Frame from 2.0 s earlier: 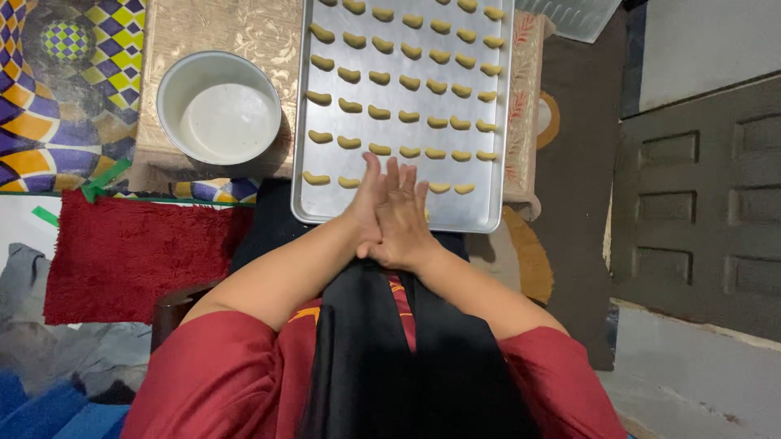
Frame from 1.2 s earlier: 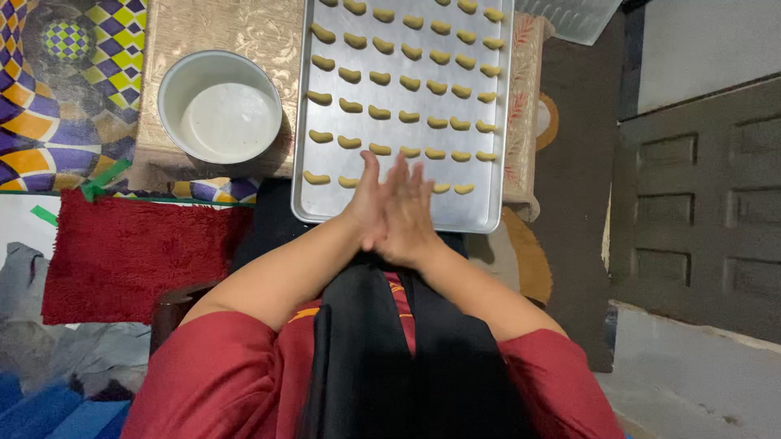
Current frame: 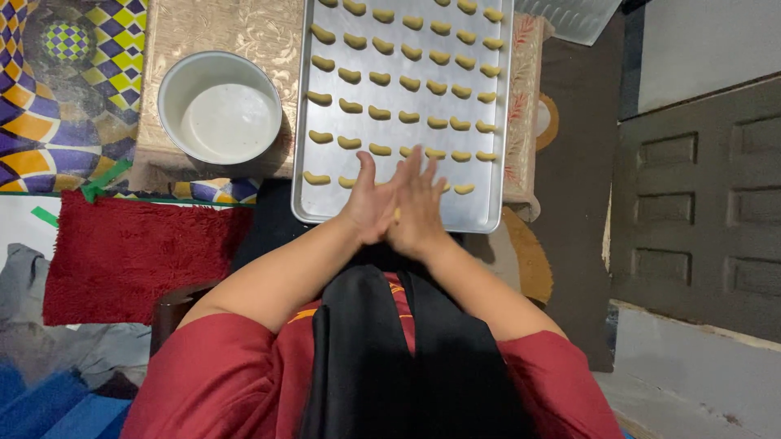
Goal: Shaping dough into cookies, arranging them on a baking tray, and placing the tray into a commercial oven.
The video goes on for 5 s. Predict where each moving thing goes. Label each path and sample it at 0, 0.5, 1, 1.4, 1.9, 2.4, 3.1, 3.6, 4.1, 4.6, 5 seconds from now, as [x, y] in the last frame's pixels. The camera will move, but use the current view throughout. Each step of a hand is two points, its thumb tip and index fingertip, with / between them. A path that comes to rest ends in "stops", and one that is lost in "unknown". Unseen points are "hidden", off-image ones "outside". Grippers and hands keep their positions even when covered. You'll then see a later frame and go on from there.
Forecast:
yellow dough crescent: [397, 215] hidden hidden hidden hidden hidden hidden [399, 202] [394, 209] [437, 199] [441, 216]
left hand: [359, 149]/[417, 154] [371, 158]/[424, 172] [377, 145]/[430, 153] [378, 154]/[420, 144] [363, 151]/[411, 148] [375, 159]/[420, 146] [374, 164]/[412, 156] [352, 154]/[421, 166] [377, 158]/[400, 164] [395, 162]/[394, 170] [390, 164]/[386, 169]
right hand: [377, 213]/[410, 157] [392, 195]/[429, 140] [378, 212]/[409, 154] [376, 225]/[409, 158] [362, 257]/[390, 170] [398, 213]/[442, 143] [399, 172]/[451, 132] [436, 186]/[432, 143] [397, 217]/[398, 207] [439, 206]/[440, 199] [446, 221]/[445, 213]

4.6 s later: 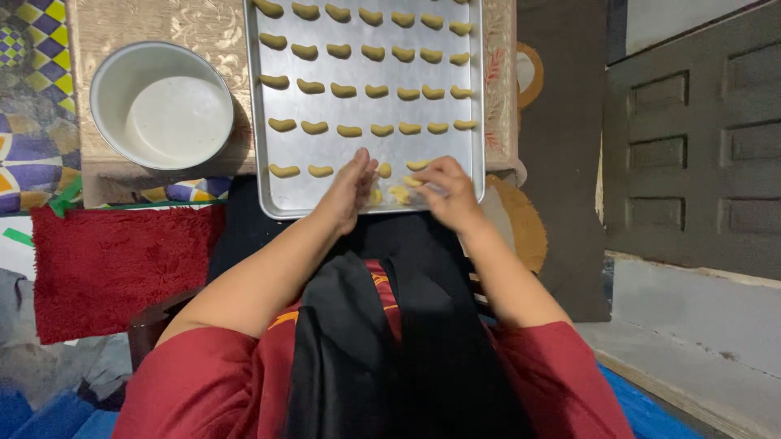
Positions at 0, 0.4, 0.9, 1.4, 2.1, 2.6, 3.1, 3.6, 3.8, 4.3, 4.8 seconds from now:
yellow dough crescent: [412, 182] [421, 196] [423, 193] [423, 193] [423, 193] [419, 191] [403, 167] [409, 170] stops
yellow dough crescent: [440, 165] [440, 165] [440, 164] [457, 160] stops
yellow dough piece: [384, 169] [384, 169] [384, 169] [384, 169] [384, 169] [384, 169] [384, 169] [347, 182] [346, 193] hidden hidden
left hand: [361, 149]/[365, 154] [357, 150]/[357, 154] [362, 156]/[360, 157] [360, 157]/[359, 157] [357, 156]/[355, 156] [355, 155]/[353, 154] [344, 154]/[345, 153] [338, 144]/[349, 151] [337, 153]/[374, 161] [347, 144]/[391, 163] [343, 139]/[384, 138]
right hand: [415, 189]/[414, 181] [427, 201]/[425, 193] [442, 172]/[441, 158] [456, 165]/[457, 158] [432, 174]/[430, 163] [420, 196]/[422, 189] [404, 179]/[407, 169] [341, 190]/[346, 168] [344, 194]/[340, 163] [327, 214]/[357, 136] [346, 187]/[368, 136]

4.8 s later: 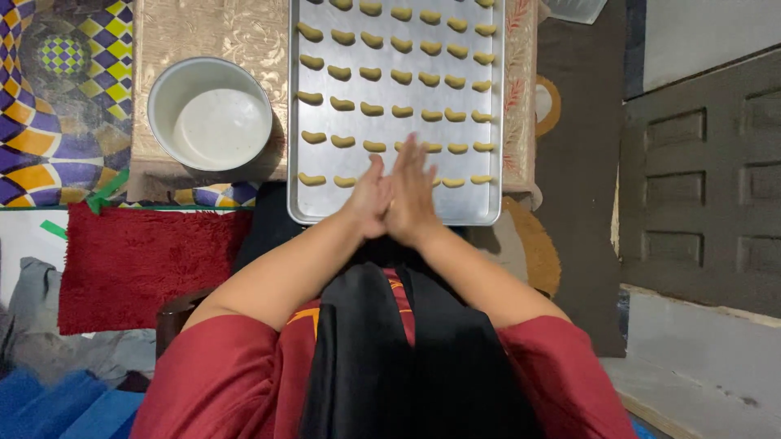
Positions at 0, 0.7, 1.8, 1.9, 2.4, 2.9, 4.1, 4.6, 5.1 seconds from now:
left hand: [374, 147]/[411, 151] [358, 140]/[417, 158] [361, 148]/[432, 160] [357, 141]/[432, 155] [379, 148]/[432, 166] [396, 161]/[432, 181] [395, 163]/[429, 175] [393, 162]/[416, 174] [397, 177]/[433, 190]
right hand: [374, 193]/[399, 146] [373, 191]/[404, 142] [375, 183]/[425, 135] [367, 200]/[408, 146] [366, 233]/[394, 157] [384, 180]/[423, 130] [367, 211]/[397, 150] [368, 230]/[394, 163] [390, 185]/[424, 137]

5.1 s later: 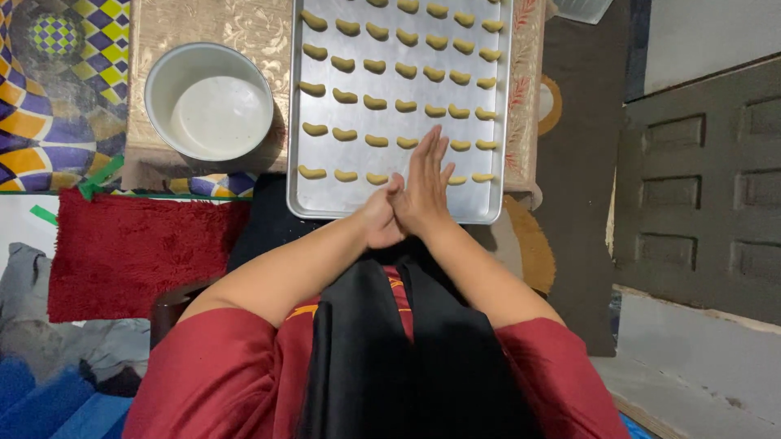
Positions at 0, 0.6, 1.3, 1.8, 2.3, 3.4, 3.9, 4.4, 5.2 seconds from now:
yellow dough piece: hidden hidden hidden hidden hidden [394, 194] [390, 211] [416, 179] [409, 180]
left hand: [397, 175]/[433, 189] [389, 159]/[429, 177] [363, 212]/[401, 153] [360, 146]/[422, 141] [365, 157]/[411, 153] [348, 146]/[425, 160] [387, 159]/[398, 154] [366, 144]/[373, 150] [365, 149]/[366, 150]
right hand: [390, 183]/[425, 136] [364, 225]/[399, 159] [383, 196]/[409, 148] [376, 199]/[424, 140] [380, 202]/[427, 144] [419, 197]/[422, 155] [393, 213]/[388, 210] [418, 184]/[420, 176] [415, 210]/[417, 196]

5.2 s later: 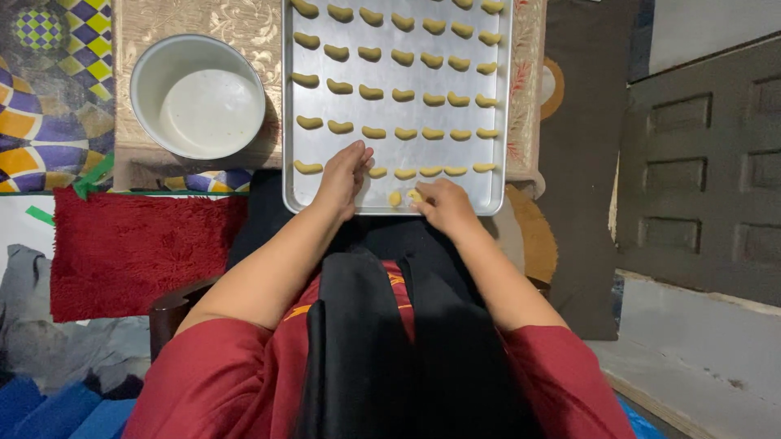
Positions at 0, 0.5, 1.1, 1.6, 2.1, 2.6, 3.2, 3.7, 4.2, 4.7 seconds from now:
yellow dough piece: [416, 196] [396, 199] hidden hidden hidden hidden hidden hidden hidden hidden
left hand: [362, 142]/[362, 143] [389, 153]/[398, 158] [359, 143]/[424, 164] [355, 134]/[417, 151] [370, 143]/[436, 165] [379, 152]/[415, 160] [396, 145]/[430, 160] [366, 127]/[422, 144] [357, 138]/[437, 166] [363, 168]/[414, 155]
right hand: [414, 203]/[417, 189] [398, 204]/[403, 186] [372, 175]/[380, 129] [365, 227]/[390, 151] [367, 181]/[414, 125] [346, 247]/[379, 163] [371, 182]/[403, 135] [352, 236]/[378, 161] [378, 187]/[411, 130] [365, 193]/[404, 138]

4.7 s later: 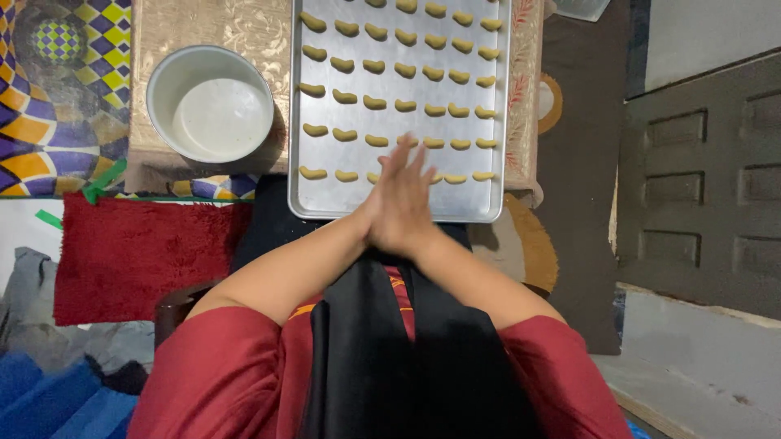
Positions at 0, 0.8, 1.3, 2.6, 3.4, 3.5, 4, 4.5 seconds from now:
yellow dough piece: hidden hidden hidden [394, 210] [423, 205] stops
yellow dough piece: hidden hidden hidden hidden [396, 204] [396, 204] [385, 190] hidden
left hand: [365, 172]/[414, 160] [366, 152]/[410, 148] [367, 159]/[420, 147] [396, 161]/[402, 157] [359, 145]/[360, 146] [361, 145]/[361, 145] [376, 153]/[385, 158] [363, 149]/[416, 164]
right hand: [366, 196]/[405, 144] [369, 227]/[408, 155] [396, 179]/[452, 131] [393, 210]/[391, 207] [427, 211]/[423, 200] [426, 214]/[422, 198] [385, 198]/[389, 182] [368, 223]/[390, 156]

